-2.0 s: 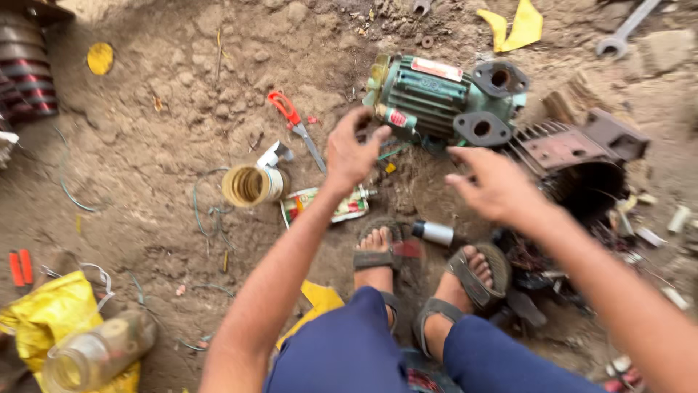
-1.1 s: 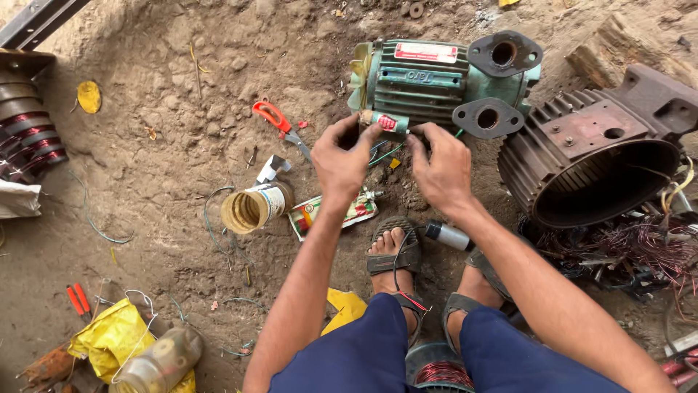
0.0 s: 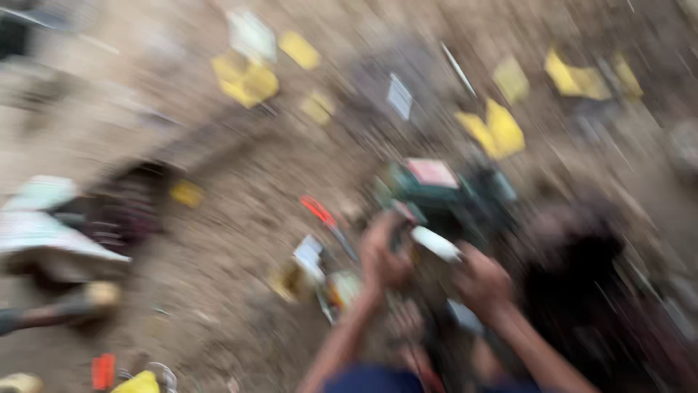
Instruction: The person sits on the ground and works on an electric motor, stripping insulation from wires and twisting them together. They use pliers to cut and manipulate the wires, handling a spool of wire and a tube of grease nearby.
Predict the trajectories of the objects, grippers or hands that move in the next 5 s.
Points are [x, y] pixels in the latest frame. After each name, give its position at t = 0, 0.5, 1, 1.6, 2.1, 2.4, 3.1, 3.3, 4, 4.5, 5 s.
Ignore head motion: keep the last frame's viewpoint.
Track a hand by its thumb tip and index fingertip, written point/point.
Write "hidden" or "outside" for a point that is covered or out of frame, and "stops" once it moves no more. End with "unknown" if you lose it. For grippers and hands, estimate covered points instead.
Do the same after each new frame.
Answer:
white cylindrical capacitor: [436, 243] [422, 298] [429, 287] [438, 275] [446, 279] [451, 274] [451, 280] [455, 279] [453, 279] hidden hidden
green tape strip: hidden hidden [454, 267] [445, 253] [452, 259] [453, 257] [451, 260] [454, 263] [458, 267] [454, 256] [455, 253]
thin motor lead wires: hidden [458, 233] [469, 230] [471, 230] [475, 232] [474, 232] [473, 233] [476, 236] [473, 237] [471, 232] [477, 228]
left hand: [407, 234]/[399, 213] [450, 259]/[449, 254] [460, 284]/[452, 263] [445, 254]/[446, 249] [446, 261]/[445, 252] [444, 258]/[445, 251] [449, 263]/[450, 256] [450, 259]/[450, 252] [451, 262]/[456, 254] [452, 257]/[452, 253] [450, 255]/[452, 250]
right hand: [451, 267]/[460, 251] [435, 307]/[428, 296] [458, 256]/[456, 258] [462, 249]/[462, 253] [463, 257]/[464, 258] [464, 253]/[464, 254] [461, 263]/[457, 260] [461, 266]/[457, 264] [463, 270]/[457, 269] [461, 264]/[463, 257] [461, 259]/[461, 248]

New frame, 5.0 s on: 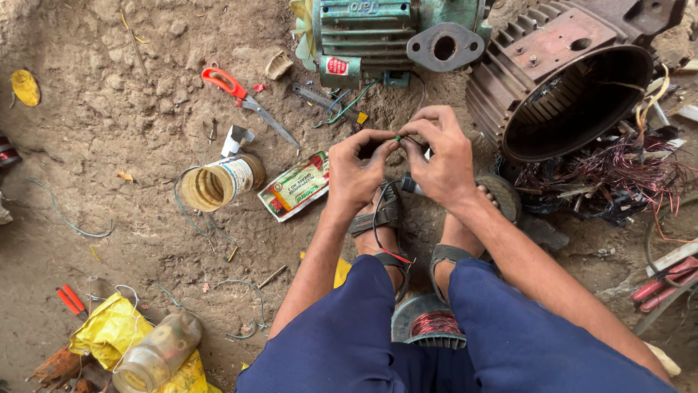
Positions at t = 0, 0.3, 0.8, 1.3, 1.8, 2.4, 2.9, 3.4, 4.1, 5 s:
green tape strip: [398, 138] [394, 137] [396, 140] [385, 137] [382, 137] [389, 144] [385, 134] [369, 140] [375, 136] hidden
green tape strip: [397, 158] [399, 157] [401, 156] [399, 153] [402, 161] [406, 161] [398, 153] [395, 152] [398, 141] hidden
left hand: [391, 143]/[394, 134] [386, 144]/[393, 135] [391, 144]/[387, 141] [382, 153]/[376, 152] [375, 136]/[368, 129] [374, 147]/[379, 139] [363, 147]/[368, 141] [331, 160]/[339, 152] [273, 229]/[271, 217] [371, 111]/[363, 96]
right hand: [407, 143]/[404, 130] [406, 143]/[403, 132] [406, 142]/[406, 139] [402, 135]/[401, 130] [403, 146]/[400, 139] [408, 150]/[400, 142] [398, 132]/[398, 128] [397, 133]/[393, 128] [400, 126]/[397, 122] [389, 175]/[373, 152]

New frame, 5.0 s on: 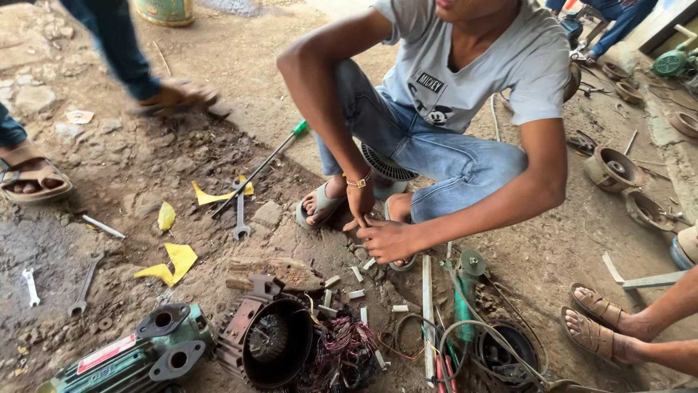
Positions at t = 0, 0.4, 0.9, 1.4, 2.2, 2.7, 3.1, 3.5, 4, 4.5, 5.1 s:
left hand: [175, 369]/[167, 362] [197, 375]/[190, 367] outside outside outside outside outside outside outside outside outside
right hand: outside [219, 381]/[204, 374] outside outside outside outside outside outside/[209, 391] outside/[212, 390] outside/[209, 390] outside

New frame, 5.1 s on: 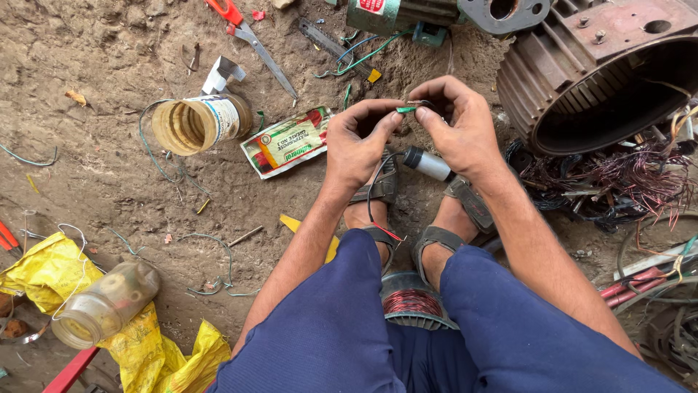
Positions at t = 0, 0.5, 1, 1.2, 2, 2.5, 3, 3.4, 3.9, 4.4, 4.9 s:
white cylindrical capacitor: hidden [440, 119] [446, 114] [444, 116] [437, 122] [460, 84] [474, 78] hidden hidden hidden hidden
green tape strip: [405, 109] [407, 116] [408, 110] [405, 111] [399, 113] [399, 116] [398, 118] [398, 119] [401, 129] stops
left hand: [399, 118]/[402, 104] [391, 126]/[394, 121] [399, 122]/[398, 115] [400, 121]/[399, 115] [392, 116]/[382, 119] [376, 124]/[377, 114] [383, 111]/[372, 103] [398, 135]/[391, 130] [399, 155]/[392, 147] [402, 141]/[390, 136] [405, 145]/[393, 156]
right hand: [417, 113]/[416, 95] [417, 121]/[413, 110] [421, 116]/[420, 109] [423, 116]/[418, 110] [421, 121]/[414, 113] [411, 113]/[405, 97] [407, 99]/[398, 78] [432, 115]/[415, 106] stops

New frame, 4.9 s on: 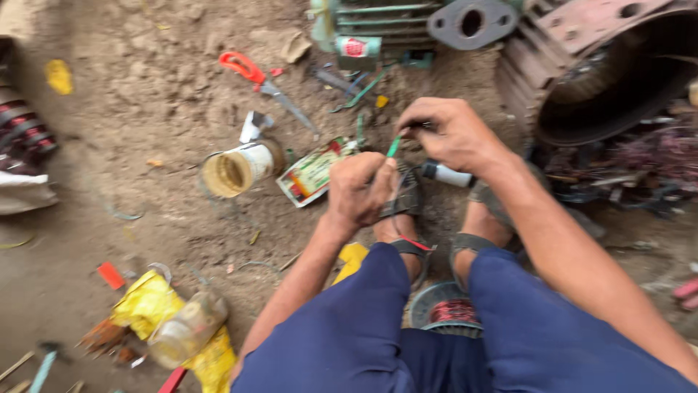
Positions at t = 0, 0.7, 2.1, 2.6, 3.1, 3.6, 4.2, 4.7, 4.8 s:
white cylindrical capacitor: hidden [405, 111] [416, 130] [414, 124] [421, 174] [408, 186] stops
green tape strip: [393, 147] [389, 142] [300, 226] [327, 237] [330, 218] [333, 199] stops
thin motor lead wires: hidden hidden [400, 130] [397, 126] [426, 103] [413, 113] stops
left hand: [390, 162]/[382, 172] [279, 223]/[279, 222] [297, 257]/[295, 227] [323, 246]/[309, 254] [388, 168]/[383, 152] [406, 169]/[413, 170] [405, 177]/[411, 180] [404, 178]/[410, 181] [404, 182]/[410, 186]
right hand: [417, 134]/[400, 128] [415, 127]/[404, 120] [414, 128]/[401, 124] [420, 129]/[412, 105] [422, 163]/[432, 129] [416, 183]/[427, 151] [424, 185]/[424, 184] [427, 193]/[431, 191] [427, 194]/[430, 192]

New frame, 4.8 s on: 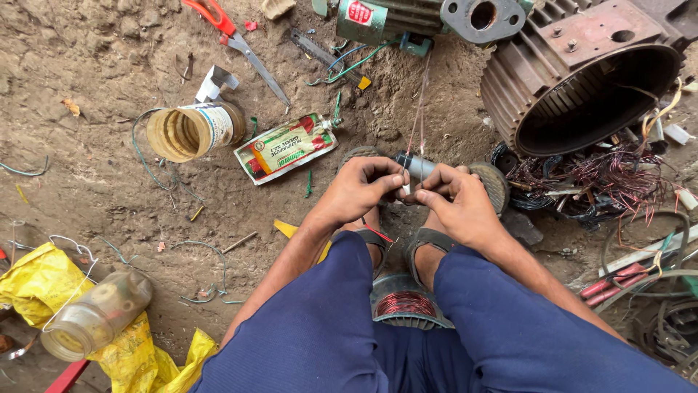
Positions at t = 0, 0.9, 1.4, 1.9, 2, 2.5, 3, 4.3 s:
white cylindrical capacitor: [406, 183] [407, 188] [408, 198] [412, 212] [413, 219] [416, 218] [418, 222] [411, 177]
thin motor lead wires: [421, 107] [435, 103] [432, 98] [429, 96] [428, 95] [424, 90] [419, 91] [410, 133]
left hand: [400, 179]/[404, 183] [390, 164]/[398, 157] [431, 131]/[436, 138] [428, 126]/[433, 134] [426, 126]/[432, 133] [423, 124]/[429, 130] [425, 120]/[429, 125] [403, 164]/[413, 161]
right hand: [420, 194]/[423, 192] [417, 194]/[420, 190] [418, 204]/[421, 201] [425, 208]/[424, 207] [425, 210]/[425, 209] [429, 215]/[428, 213] [433, 217]/[432, 214] [410, 106]/[408, 110]

